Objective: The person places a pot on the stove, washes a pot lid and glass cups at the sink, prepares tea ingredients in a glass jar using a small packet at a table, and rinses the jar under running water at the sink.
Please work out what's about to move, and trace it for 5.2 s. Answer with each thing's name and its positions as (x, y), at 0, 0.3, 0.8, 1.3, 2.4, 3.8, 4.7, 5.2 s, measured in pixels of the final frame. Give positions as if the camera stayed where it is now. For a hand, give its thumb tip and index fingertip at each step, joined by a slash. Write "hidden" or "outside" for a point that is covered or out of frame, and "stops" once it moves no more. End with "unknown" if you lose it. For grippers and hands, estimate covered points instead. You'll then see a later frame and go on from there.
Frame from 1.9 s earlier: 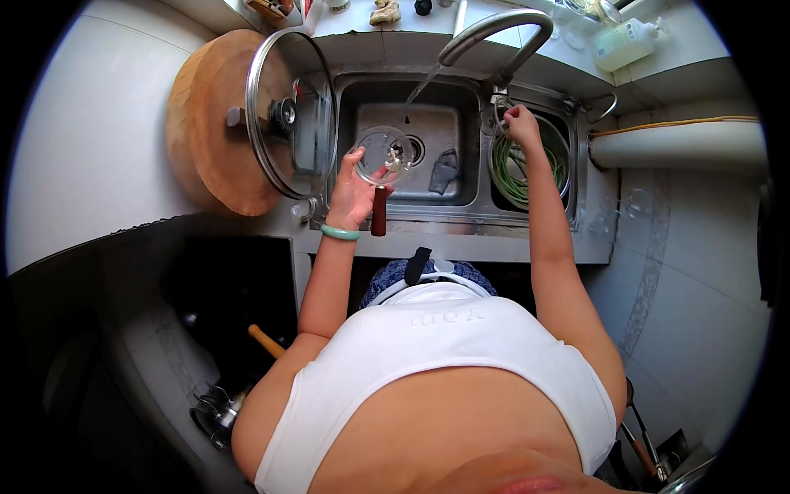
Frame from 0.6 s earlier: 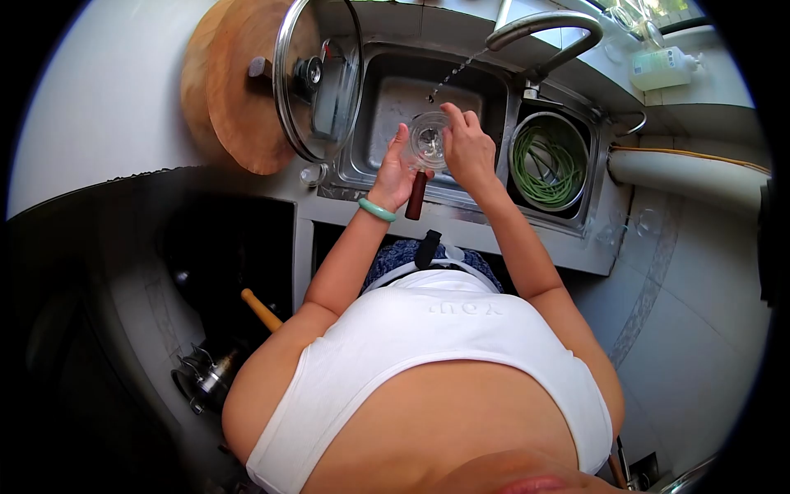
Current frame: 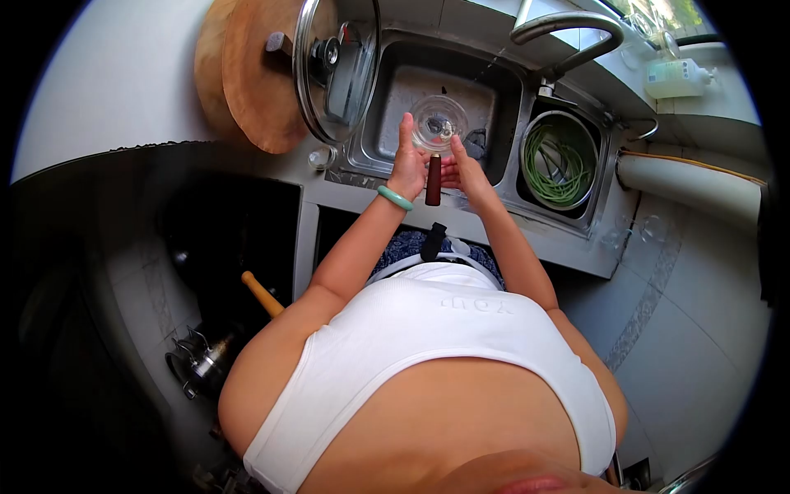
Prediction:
glass teapot with wooden handle: (438, 123) (446, 129) (471, 111) (488, 113) (402, 214) (327, 482) outside outside
small glass teapot lid: (320, 159) (320, 159) (324, 159) (321, 154) (317, 309) outside outside outside
left hand: (402, 115)/(440, 129) (408, 124)/(434, 154) (350, 161)/(322, 158) (335, 160)/(309, 146) (351, 277)/(296, 264) outside outside outside
right hand: (453, 135)/(435, 159) (445, 142)/(431, 164) (462, 143)/(481, 149) (484, 147)/(506, 144) (421, 230)/(441, 236) (329, 481)/(327, 477) outside outside

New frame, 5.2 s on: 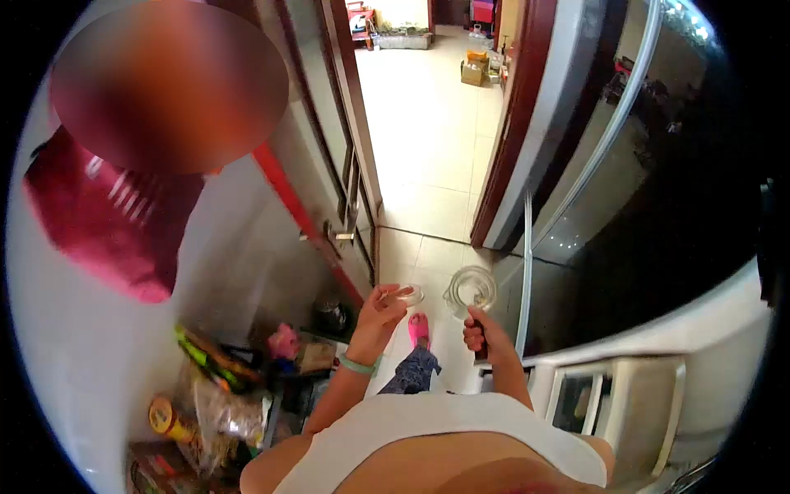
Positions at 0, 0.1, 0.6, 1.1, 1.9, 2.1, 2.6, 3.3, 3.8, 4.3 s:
glass teapot with wooden handle: (472, 291) (461, 235) (464, 93) (421, 42) (393, 23) (381, 17) (363, 10) (340, 7) (330, 6) (320, 4)
small glass teapot lid: (406, 296) (411, 233) (424, 71) (396, 42) (373, 18) (361, 16) (349, 8) (323, 13) (319, 4) (312, 7)
left hand: (404, 302)/(400, 285) (406, 243)/(405, 231) (422, 72)/(420, 75) (397, 44)/(391, 45) (375, 19)/(372, 21) (364, 17)/(360, 19) (351, 8)/(349, 8) (326, 14)/(322, 14) (320, 5)/(318, 5) (313, 8)/(311, 8)
right hand: (472, 306)/(474, 324) (463, 247)/(467, 264) (466, 96)/(468, 105) (424, 44)/(428, 48) (395, 24)/(397, 26) (383, 18)/(386, 19) (364, 11)/(366, 12) (341, 7)/(343, 8) (331, 6)/(331, 7) (321, 4)/(322, 5)

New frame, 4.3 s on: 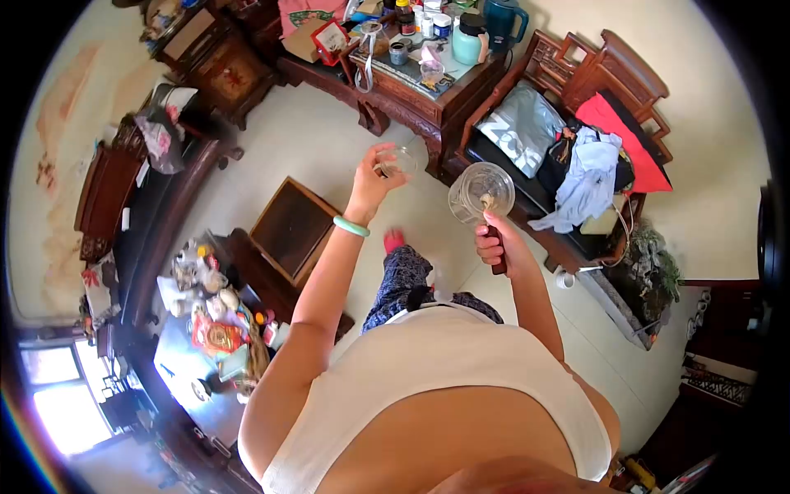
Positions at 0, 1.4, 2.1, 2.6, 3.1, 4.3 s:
glass teapot with wooden handle: (483, 194) (443, 32) (448, 17) (428, 31) (425, 38) (428, 40)
small glass teapot lid: (400, 159) (430, 39) (429, 30) stops
round container with pink lid: (430, 54) (430, 54) (435, 49) (393, 27) (397, 42) (407, 69)
left hand: (408, 179)/(395, 148) (423, 44)/(433, 36) (429, 42)/(425, 45) (383, 20)/(384, 19) (388, 33)/(393, 35) (400, 63)/(401, 63)
right hand: (488, 211)/(487, 233) (442, 37)/(442, 43) (446, 21)/(451, 27) (429, 32)/(437, 38) (428, 41)/(435, 46) (431, 70)/(443, 80)

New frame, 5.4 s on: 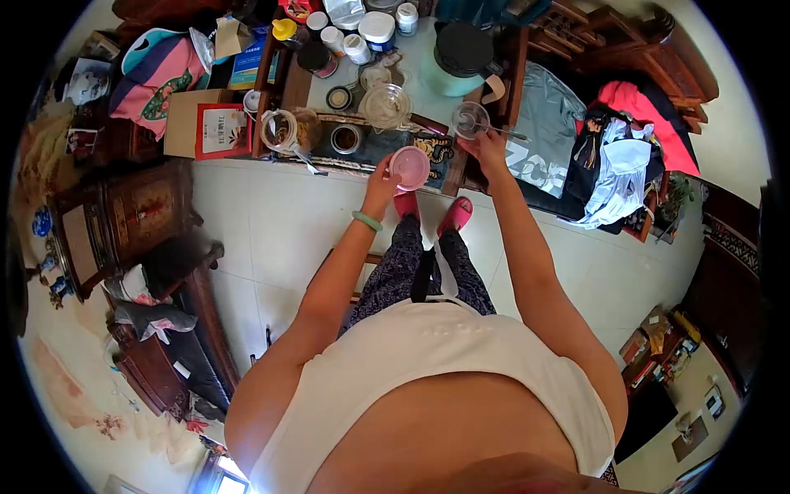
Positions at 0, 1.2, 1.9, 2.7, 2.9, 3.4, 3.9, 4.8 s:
glass teapot with wooden handle: (385, 106) (385, 106) (385, 106) (385, 106) (385, 106) (392, 107) (393, 143) hidden
round container with pink lid: (409, 168) (379, 158) (288, 61) (319, 54) (317, 56) (315, 58) (315, 58) hidden
glass cup with spoon: (469, 121) (451, 117) (451, 117) (451, 117) (451, 117) (451, 117) (451, 117) hidden
left hand: (398, 177)/(394, 155) (369, 171)/(374, 138) (301, 58)/(261, 40) (331, 66)/(309, 38) (323, 62)/(305, 36) (390, 132)/(401, 86) (398, 168)/(397, 121) (585, 379)/(601, 374)
right hand: (476, 131)/(474, 126) (472, 142)/(476, 133) (482, 178)/(478, 168) (478, 185)/(474, 177) (467, 180)/(463, 176) (430, 140)/(430, 146) (438, 166)/(441, 165) (575, 358)/(574, 352)

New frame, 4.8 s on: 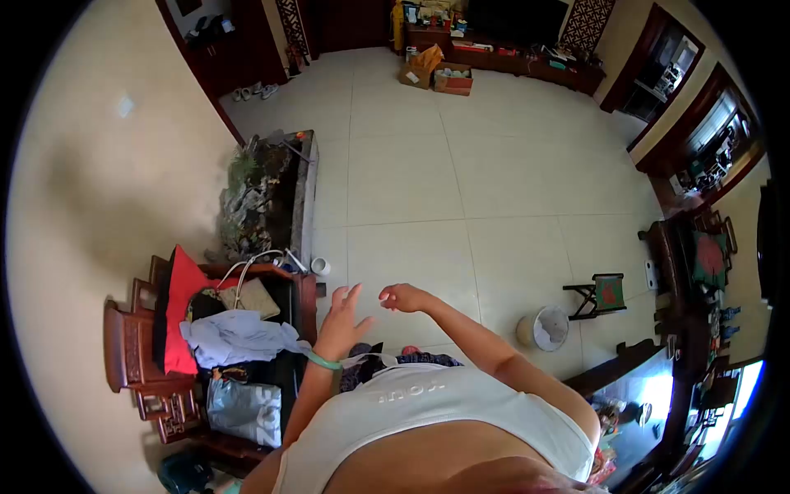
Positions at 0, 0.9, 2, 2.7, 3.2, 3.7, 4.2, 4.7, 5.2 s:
wooden drawer: (426, 40) (426, 40) (426, 40) (432, 40) (433, 37) (433, 37) (434, 31) (432, 27) (435, 12)
green and white packet: hidden hidden hidden hidden hidden (422, 29) (425, 27) (418, 15) (425, 2)
left hand: (370, 320)/(358, 288) (426, 67)/(429, 64) (421, 17)/(422, 15) (418, 27)/(421, 23) (414, 26)/(416, 24) (423, 30)/(425, 31) (424, 28)/(425, 28) (417, 13)/(416, 15) (425, 1)/(425, 1)
right hand: (383, 306)/(383, 302) (504, 174)/(502, 173) (434, 26)/(435, 26) (427, 40)/(430, 38) (428, 37)/(430, 39) (430, 39)/(431, 39) (430, 31)/(434, 34) (429, 26)/(433, 28) (436, 12)/(434, 13)

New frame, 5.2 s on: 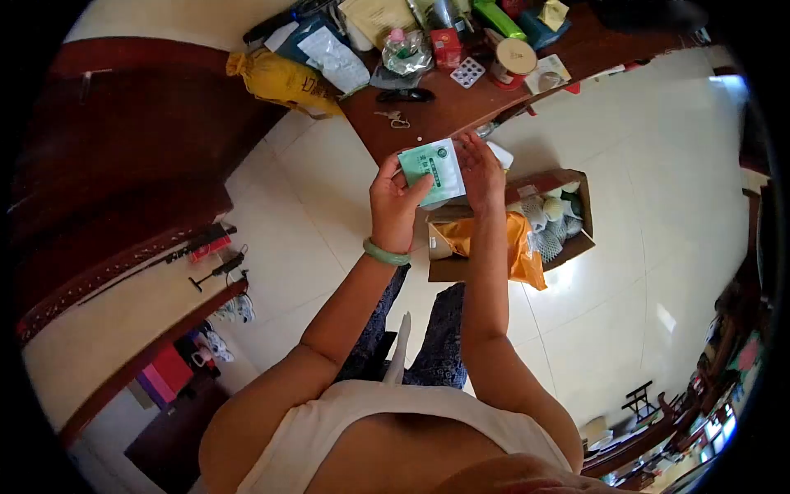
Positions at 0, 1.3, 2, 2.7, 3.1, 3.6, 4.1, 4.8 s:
green and white packet: (432, 173) outside outside outside outside outside outside outside
left hand: (430, 175)/(421, 155) outside outside outside outside outside outside outside
right hand: (486, 140)/(469, 132) outside outside outside outside outside outside outside

